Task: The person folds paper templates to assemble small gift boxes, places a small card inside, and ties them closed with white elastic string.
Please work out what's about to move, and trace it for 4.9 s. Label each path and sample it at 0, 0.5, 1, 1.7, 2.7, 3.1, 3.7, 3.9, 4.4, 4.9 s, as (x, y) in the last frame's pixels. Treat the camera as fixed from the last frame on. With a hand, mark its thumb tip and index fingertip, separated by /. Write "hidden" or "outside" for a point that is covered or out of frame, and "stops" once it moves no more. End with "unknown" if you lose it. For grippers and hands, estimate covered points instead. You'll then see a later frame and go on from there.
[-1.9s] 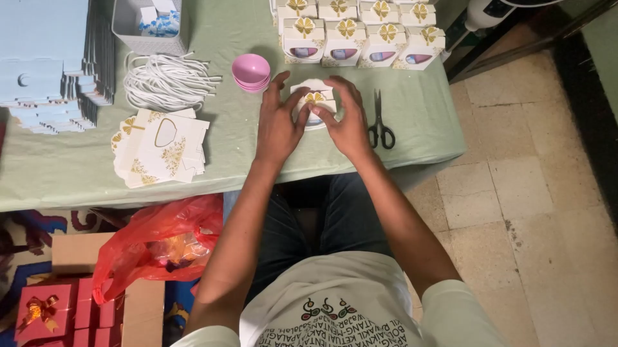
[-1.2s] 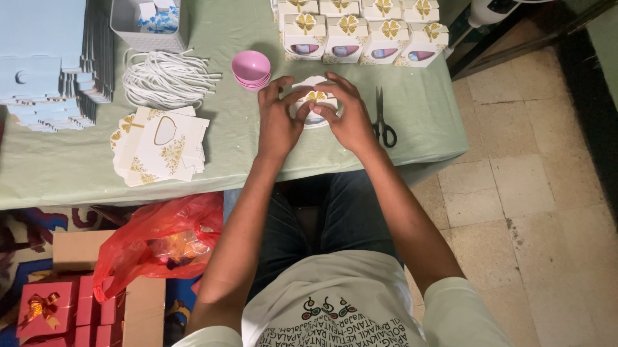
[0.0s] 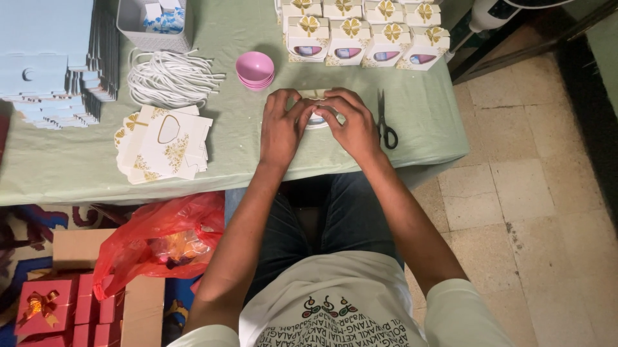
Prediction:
left hand: (314, 107)/(313, 104) (311, 106)/(306, 103) (308, 104)/(292, 87) (304, 99)/(304, 96) (311, 100)/(310, 95) (310, 100)/(311, 95) (311, 108)/(311, 90) (306, 100)/(309, 87) (306, 98)/(304, 88) (305, 94)/(305, 84)
right hand: (316, 112)/(319, 102) (321, 109)/(322, 95) (324, 102)/(299, 92) (317, 108)/(312, 86) (323, 106)/(331, 102) (318, 109)/(320, 107) (319, 113)/(312, 103) (319, 114)/(320, 90) (319, 117)/(311, 103) (319, 118)/(309, 107)

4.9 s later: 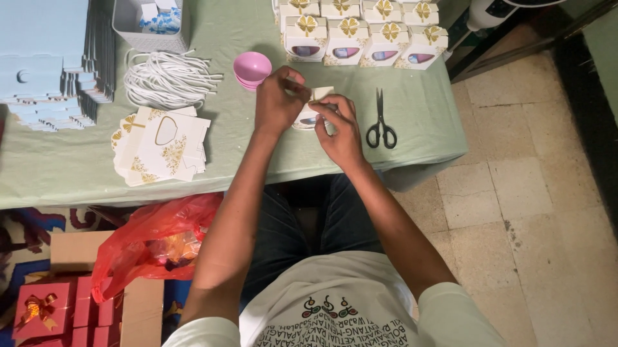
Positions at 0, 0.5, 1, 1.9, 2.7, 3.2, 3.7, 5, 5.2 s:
white gift box with gold bow and string: (314, 108) (318, 106) (315, 104) outside outside outside outside outside outside
white and gold paper box template: (172, 144) (172, 144) (172, 144) (172, 144) (172, 144) (172, 144) (172, 144) (172, 144) (152, 122)
left hand: (304, 93)/(304, 83) (315, 92)/(322, 95) (315, 120)/(291, 91) outside outside outside outside (171, 67)/(168, 56) (152, 119)/(143, 111)
right hand: (318, 117)/(308, 107) (321, 120)/(319, 102) (320, 125)/(343, 96) outside outside outside outside (184, 87)/(165, 62) (169, 118)/(161, 85)

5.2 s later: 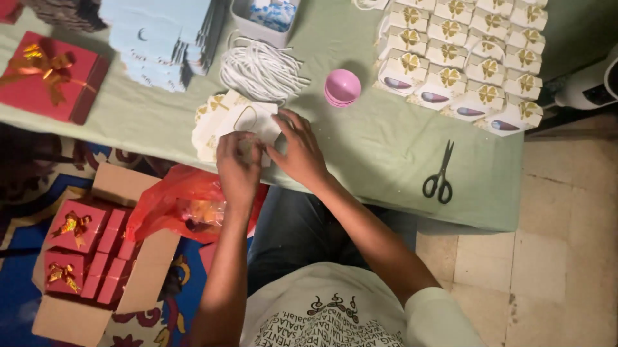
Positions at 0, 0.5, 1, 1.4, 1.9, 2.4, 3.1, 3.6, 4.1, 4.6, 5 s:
white and gold paper box template: (241, 130) (249, 147) (305, 155) (370, 158) (379, 161) (376, 158) (374, 157) (382, 157) (377, 157) (367, 158) (364, 159)
left hand: (255, 142)/(250, 133) (258, 172)/(216, 161) (300, 187)/(269, 153) (355, 195)/(338, 147) (358, 188)/(353, 161) (360, 179)/(345, 149) (355, 167)/(343, 150) (356, 170)/(351, 161) (352, 174)/(362, 159) (351, 151)/(351, 153) (342, 153)/(343, 152)
right hand: (268, 145)/(273, 115) (268, 154)/(283, 127) (338, 161)/(342, 154) (389, 174)/(403, 157) (378, 174)/(407, 164) (370, 185)/(401, 167) (369, 184)/(393, 166) (382, 188)/(408, 166) (378, 191)/(391, 163) (372, 190)/(376, 162) (360, 200)/(369, 167)

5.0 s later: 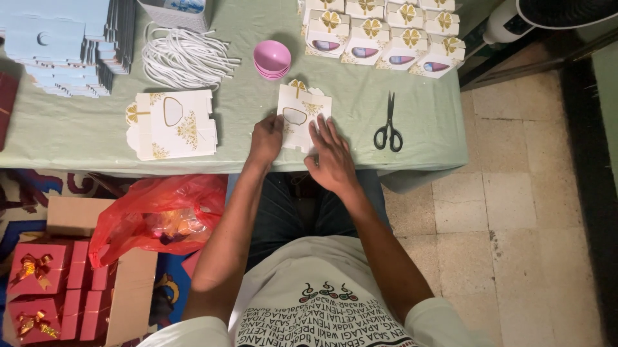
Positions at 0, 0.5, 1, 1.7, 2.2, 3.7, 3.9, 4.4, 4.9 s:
white and gold paper box template: (303, 116) (318, 115) (320, 120) (323, 126) (317, 118) (321, 121) (321, 120) (328, 120) (343, 123)
left hand: (280, 115)/(283, 115) (304, 117)/(300, 100) (301, 161)/(301, 114) (305, 152)/(304, 94) (307, 120)/(294, 101) (302, 134)/(313, 114) (296, 128)/(296, 92) (307, 133)/(326, 120) (329, 124)/(323, 123)
right hand: (309, 158)/(310, 123) (330, 128)/(344, 108) (329, 156)/(341, 112) (339, 119)/(332, 112) (331, 109)/(322, 93) (324, 128)/(345, 95) (331, 126)/(342, 106) (340, 132)/(340, 108) (361, 127)/(353, 114)

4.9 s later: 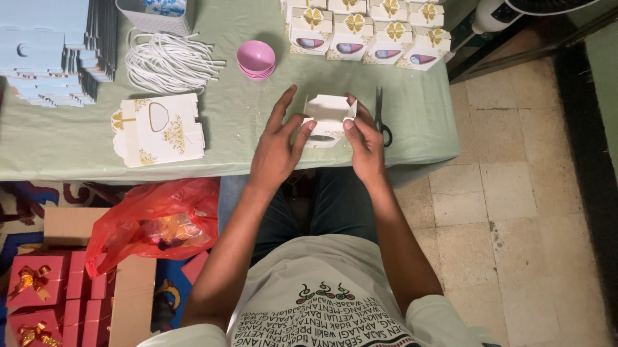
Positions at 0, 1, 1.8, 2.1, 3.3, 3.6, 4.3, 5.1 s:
white and gold paper box template: (327, 120) (321, 125) (306, 116) (305, 111) (305, 114) (305, 113) (307, 112) (302, 114)
left hand: (313, 121)/(307, 120) (320, 132)/(289, 95) (331, 137)/(265, 102) (309, 130)/(268, 102) (296, 127)/(269, 107) (295, 127)/(269, 107) (299, 129)/(276, 107) (292, 105)/(282, 94)
right hand: (346, 122)/(338, 110) (345, 123)/(333, 130) (322, 123)/(318, 119) (306, 136)/(309, 123) (290, 135)/(291, 123) (287, 134)/(291, 127) (293, 129)/(289, 110) (295, 128)/(285, 114)

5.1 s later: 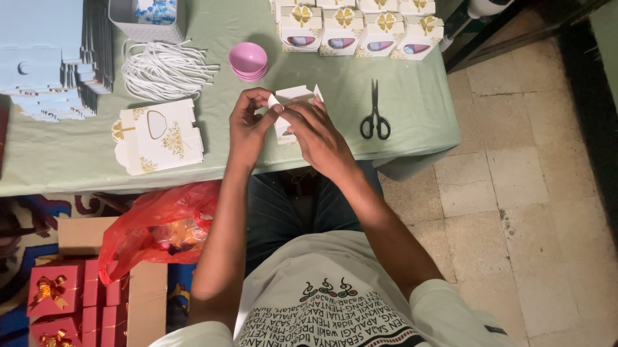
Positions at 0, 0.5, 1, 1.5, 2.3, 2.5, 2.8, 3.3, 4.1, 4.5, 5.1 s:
white and gold paper box template: (295, 113) (289, 112) (293, 109) (288, 108) (282, 107) (288, 105) (298, 104) (296, 104) (295, 102) (295, 100) (300, 97)
left hand: (285, 105)/(273, 94) (277, 104)/(269, 99) (268, 101)/(268, 94) (273, 101)/(272, 92) (268, 101)/(265, 94) (272, 105)/(276, 90) (283, 109)/(287, 91) (293, 110)/(294, 98) (302, 103)/(301, 101) (301, 106)/(300, 85) (310, 108)/(306, 98)
right hand: (289, 127)/(278, 114) (283, 130)/(282, 108) (279, 127)/(276, 92) (276, 132)/(270, 86) (279, 127)/(270, 96) (281, 124)/(272, 103) (315, 105)/(331, 83) (317, 96)/(318, 88) (315, 97)/(316, 81) stops

